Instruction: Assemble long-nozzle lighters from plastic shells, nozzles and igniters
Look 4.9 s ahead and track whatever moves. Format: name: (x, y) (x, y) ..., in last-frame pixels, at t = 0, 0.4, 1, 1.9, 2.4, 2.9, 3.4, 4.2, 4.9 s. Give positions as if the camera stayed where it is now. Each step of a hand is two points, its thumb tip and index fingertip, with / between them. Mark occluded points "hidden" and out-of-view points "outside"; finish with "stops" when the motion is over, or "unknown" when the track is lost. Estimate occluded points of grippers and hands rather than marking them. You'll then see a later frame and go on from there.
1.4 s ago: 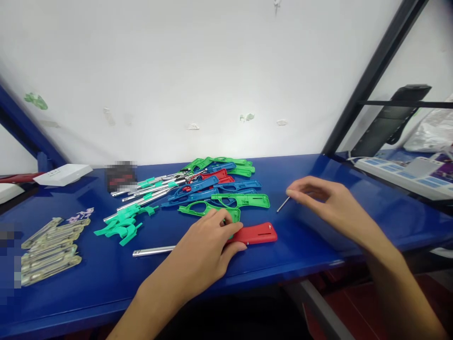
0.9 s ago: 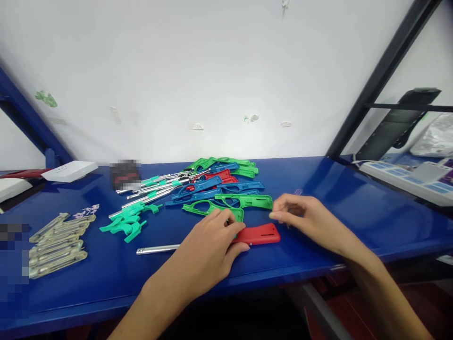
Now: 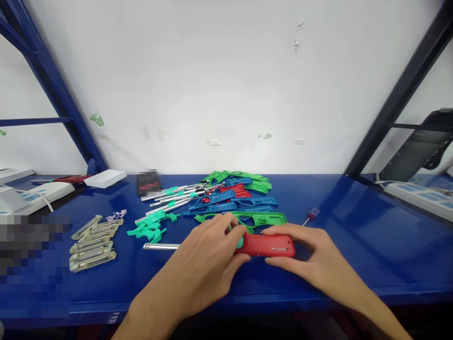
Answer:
red long-nozzle lighter body: (237, 245) (240, 247) (239, 241) (246, 234) (249, 230) (250, 232) (246, 247) (245, 240) (261, 270)
red plastic shell cover half: (258, 245) (259, 249) (260, 240) (269, 232) (269, 230) (271, 230) (266, 242) (269, 242) (288, 301)
left hand: (243, 254)/(248, 241) (244, 257)/(249, 243) (242, 249)/(240, 246) (251, 241)/(256, 242) (251, 234)/(260, 237) (254, 232)/(262, 236) (263, 251)/(270, 239) (245, 243)/(268, 239) (238, 285)/(289, 291)
right hand: (266, 257)/(263, 234) (268, 263)/(262, 242) (271, 247)/(269, 231) (285, 234)/(275, 228) (285, 232)/(274, 228) (288, 229)/(276, 228) (277, 245)/(273, 238) (312, 235)/(274, 266) (312, 283)/(303, 303)

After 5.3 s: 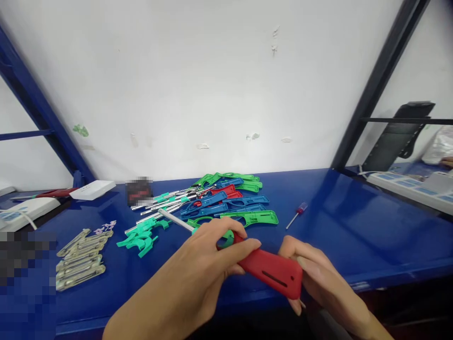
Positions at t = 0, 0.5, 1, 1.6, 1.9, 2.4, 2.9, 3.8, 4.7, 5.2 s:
red long-nozzle lighter body: (232, 248) (228, 245) (226, 244) (226, 237) (226, 236) (223, 236) (223, 236) (247, 236) (253, 278) (257, 310)
red plastic shell cover half: (258, 263) (247, 254) (245, 250) (246, 245) (246, 244) (244, 244) (252, 246) (267, 237) (267, 279) (267, 309)
left hand: (226, 261)/(268, 255) (221, 255)/(252, 253) (220, 250)/(247, 255) (225, 248)/(250, 245) (225, 244)/(250, 239) (230, 247)/(249, 247) (256, 254)/(263, 244) (230, 246)/(227, 248) unknown
right hand: (298, 252)/(287, 282) (285, 264)/(277, 287) (276, 247)/(278, 294) (274, 244)/(264, 269) (272, 242)/(263, 265) (266, 247)/(264, 271) (275, 244)/(265, 268) (320, 219)/(295, 223) unknown

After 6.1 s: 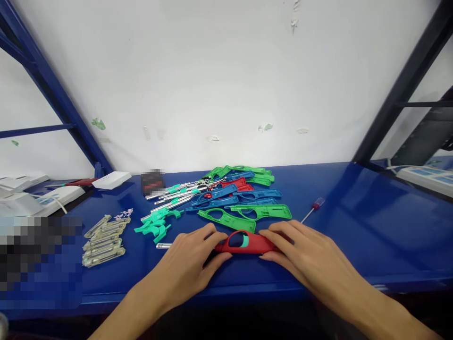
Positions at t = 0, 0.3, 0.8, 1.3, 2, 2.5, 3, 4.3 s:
red long-nozzle lighter body: (241, 243) (241, 244) (245, 242) (249, 253) (252, 254) (253, 251) (249, 249) (242, 245)
red plastic shell cover half: (256, 244) (256, 244) (262, 246) (267, 256) (269, 255) (268, 253) (266, 248) (217, 179)
left hand: (226, 252)/(228, 243) (227, 252)/(228, 251) (238, 248)/(250, 234) (246, 263)/(249, 261) (247, 267)/(249, 259) (249, 269)/(248, 260) (240, 251)/(243, 258) (206, 175)/(200, 175)
right hand: (265, 250)/(264, 235) (266, 249)/(264, 235) (269, 252)/(269, 239) (269, 263)/(261, 251) (270, 260)/(263, 252) (270, 258)/(261, 254) (264, 257)/(258, 243) (263, 253)/(261, 243)

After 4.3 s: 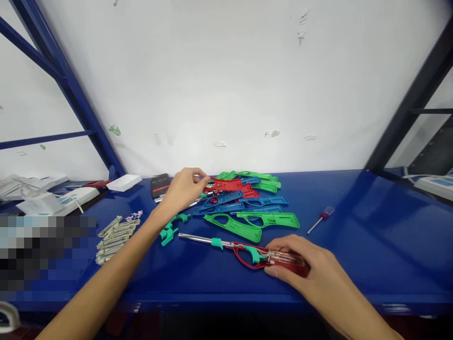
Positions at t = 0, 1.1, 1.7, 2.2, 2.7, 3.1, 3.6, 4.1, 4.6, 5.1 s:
red plastic shell cover half: (223, 185) (233, 198) stops
clear plastic fuel tank: (285, 258) (287, 258) (284, 252) (283, 245) (294, 235) (289, 242) (287, 251) (291, 264) stops
small lilac valve lever: hidden hidden (270, 247) (268, 241) (277, 231) (272, 237) (282, 243) (284, 253) stops
left hand: (213, 181)/(207, 181) (235, 246)/(246, 242) (246, 256)/(254, 250) (259, 239)/(262, 248) (245, 230)/(252, 240) (270, 244)/(271, 235) (272, 243)/(280, 247) (268, 255)/(271, 269) (274, 254)/(270, 269) (272, 255)/(272, 272)
right hand: (269, 262)/(267, 251) (296, 255)/(284, 253) (297, 257)/(285, 252) (295, 249)/(282, 239) (301, 239)/(294, 237) (294, 248)/(289, 242) (283, 256)/(280, 264) (286, 265)/(293, 289) (287, 265)/(288, 290) (289, 267)/(306, 305)

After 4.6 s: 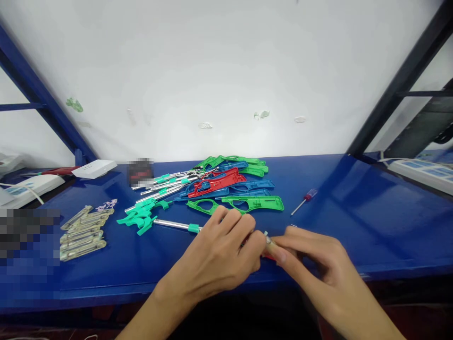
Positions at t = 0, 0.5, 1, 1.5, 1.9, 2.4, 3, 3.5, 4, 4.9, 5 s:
clear plastic fuel tank: (271, 246) (272, 247) (276, 248) (274, 244) (255, 222) (253, 221) (241, 223) (235, 212) (241, 214) stops
small lilac valve lever: (266, 234) (267, 236) (269, 238) (264, 232) (263, 220) hidden hidden (240, 209) (245, 214) hidden hidden
left hand: (255, 238)/(252, 252) (254, 239)/(253, 256) (255, 238)/(253, 255) (286, 247)/(293, 245) (266, 229)/(262, 232) (261, 219)/(260, 247) (247, 206)/(230, 238) (235, 198)/(233, 228) (240, 214)/(249, 228) (241, 217)/(248, 236) (240, 218)/(246, 237)
right hand: (268, 249)/(269, 272) (271, 251)/(285, 284) (278, 247)/(276, 275) (274, 240)/(275, 281) (279, 234)/(263, 222) (283, 232)/(286, 248) (262, 225)/(273, 240) (250, 204)/(273, 223) (246, 217)/(273, 243) (246, 222)/(276, 233) (245, 223)/(276, 232)

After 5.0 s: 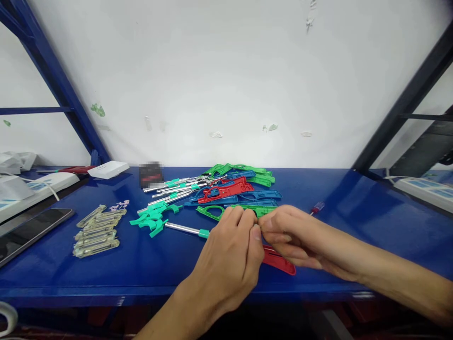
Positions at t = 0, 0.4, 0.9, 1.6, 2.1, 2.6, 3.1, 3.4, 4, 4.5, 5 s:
clear plastic fuel tank: (256, 224) (254, 224) (245, 215) (248, 217) (249, 220) (249, 221) (232, 210) (166, 215) (89, 221) (102, 218) (103, 219)
small lilac valve lever: hidden hidden (249, 214) hidden hidden hidden (265, 196) (194, 202) (115, 208) (116, 206) hidden
left hand: (256, 225)/(260, 244) (252, 223)/(252, 244) (244, 210)/(255, 229) (244, 214)/(255, 234) (245, 210)/(250, 242) (249, 212)/(251, 244) (227, 199)/(226, 228) (153, 178)/(166, 183) (99, 207)/(93, 204) (107, 210)/(101, 205) (109, 203)/(101, 199)
right hand: (262, 230)/(292, 241) (259, 229)/(289, 238) (255, 207)/(276, 239) (249, 209)/(270, 231) (252, 212)/(278, 234) (252, 213)/(277, 236) (264, 190)/(279, 222) (198, 178)/(220, 196) (108, 210)/(115, 202) (112, 206)/(119, 197) (138, 188)/(147, 184)

